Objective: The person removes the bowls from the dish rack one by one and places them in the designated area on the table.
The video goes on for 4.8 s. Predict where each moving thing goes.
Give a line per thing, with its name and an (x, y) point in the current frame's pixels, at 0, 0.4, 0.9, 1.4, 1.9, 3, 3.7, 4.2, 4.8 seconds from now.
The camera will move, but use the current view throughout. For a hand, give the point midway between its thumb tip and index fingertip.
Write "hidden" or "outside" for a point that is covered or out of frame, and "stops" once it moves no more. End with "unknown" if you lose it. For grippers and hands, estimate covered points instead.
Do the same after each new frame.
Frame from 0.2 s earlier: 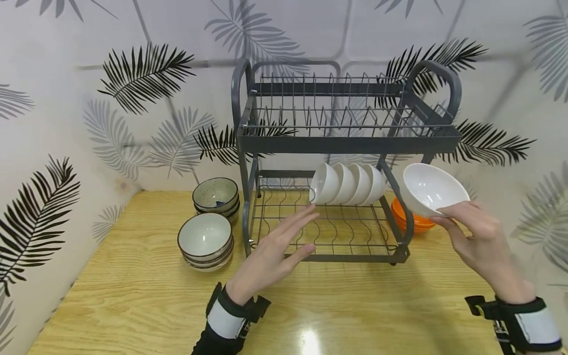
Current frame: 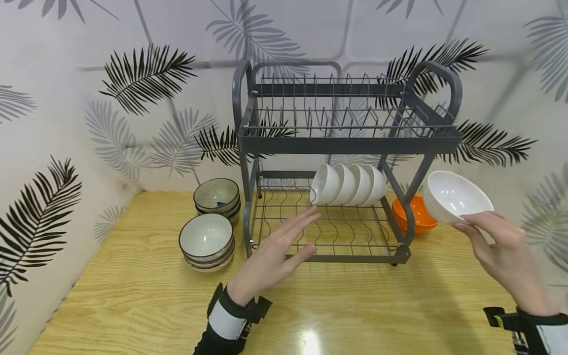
white ceramic bowl: (456, 198) (453, 221) (435, 254) (436, 255) (442, 258) stops
right hand: (443, 221) (440, 239) (421, 270) (420, 273) (418, 251) (367, 223) (356, 221) (358, 220) (361, 219)

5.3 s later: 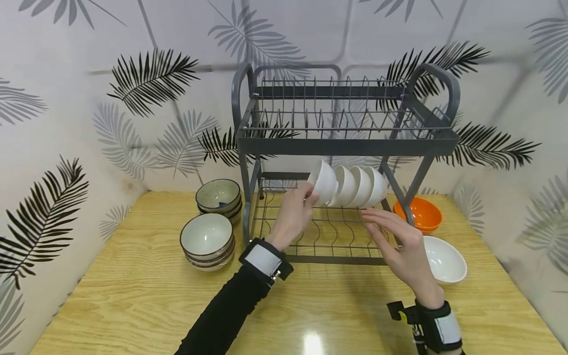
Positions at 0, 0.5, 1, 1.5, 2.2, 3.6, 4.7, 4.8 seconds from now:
white ceramic bowl: (324, 182) (325, 209) (320, 225) (318, 228) (344, 228) (441, 242) (431, 256) (436, 257)
left hand: (317, 194) (317, 228) (310, 243) (308, 246) (322, 239) (324, 243) (325, 246) unknown
right hand: (359, 219) (353, 223) (330, 237) (323, 249) (351, 250) (434, 260) (423, 266) (423, 263)

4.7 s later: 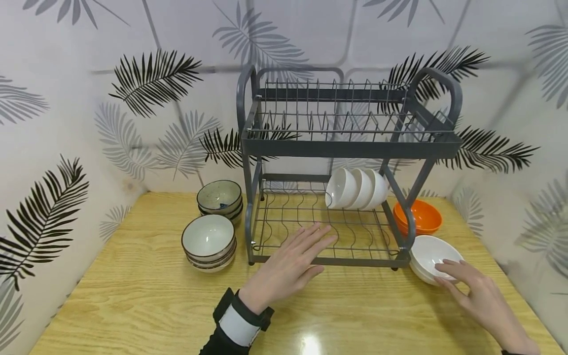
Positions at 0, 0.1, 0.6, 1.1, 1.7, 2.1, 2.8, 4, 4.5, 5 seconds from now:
right hand: (424, 267) (424, 265) (422, 253) (397, 240) (355, 227) stops

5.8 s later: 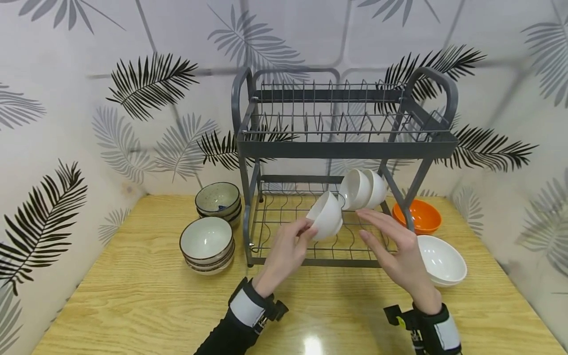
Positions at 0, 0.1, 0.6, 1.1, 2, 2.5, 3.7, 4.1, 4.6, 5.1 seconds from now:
white ceramic bowl: (325, 216) (323, 216) (319, 226) (319, 234) (318, 238) (320, 234) (370, 225) (397, 223) (434, 228) (449, 245)
left hand: (317, 226) (317, 229) (315, 239) (315, 247) (308, 251) (309, 249) (315, 235) unknown
right hand: (354, 222) (354, 222) (348, 226) (337, 236) (326, 252) (327, 255) (376, 246) (400, 247) (432, 251) (443, 264)

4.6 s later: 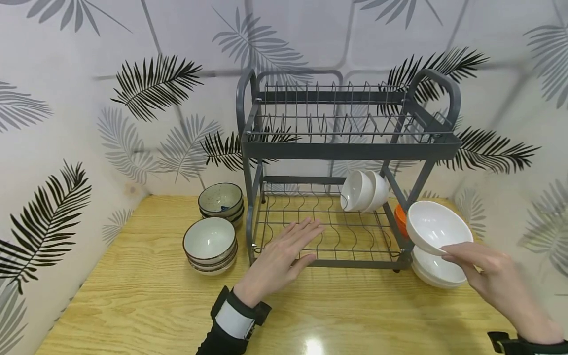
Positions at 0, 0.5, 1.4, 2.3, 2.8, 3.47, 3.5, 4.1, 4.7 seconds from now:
white ceramic bowl: (438, 229) (453, 246) (442, 257) (452, 259) stops
left hand: (318, 236) (319, 237) (319, 238) (323, 240) (330, 239) (338, 222) (338, 220) (348, 204) (364, 197)
right hand: (435, 252) (446, 265) (430, 272) (407, 248) (384, 234) (366, 228) stops

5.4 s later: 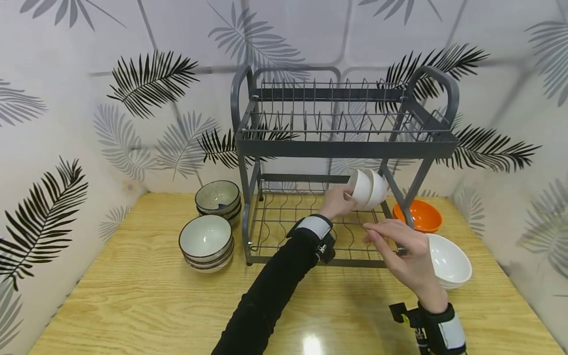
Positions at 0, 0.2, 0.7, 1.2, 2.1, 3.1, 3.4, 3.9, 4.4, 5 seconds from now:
white ceramic bowl: (359, 187) (360, 189) (344, 186) (334, 194) (316, 217) (309, 219) (317, 228) (318, 235) (320, 237) (330, 231)
left hand: (353, 197) (349, 193) (336, 185) (325, 194) (310, 219) (306, 233) (311, 244) (308, 247) (307, 250) (315, 243)
right hand: (361, 228) (361, 228) (363, 227) (363, 227) (361, 226) (350, 227) (342, 231) (329, 245) (330, 252) (336, 249)

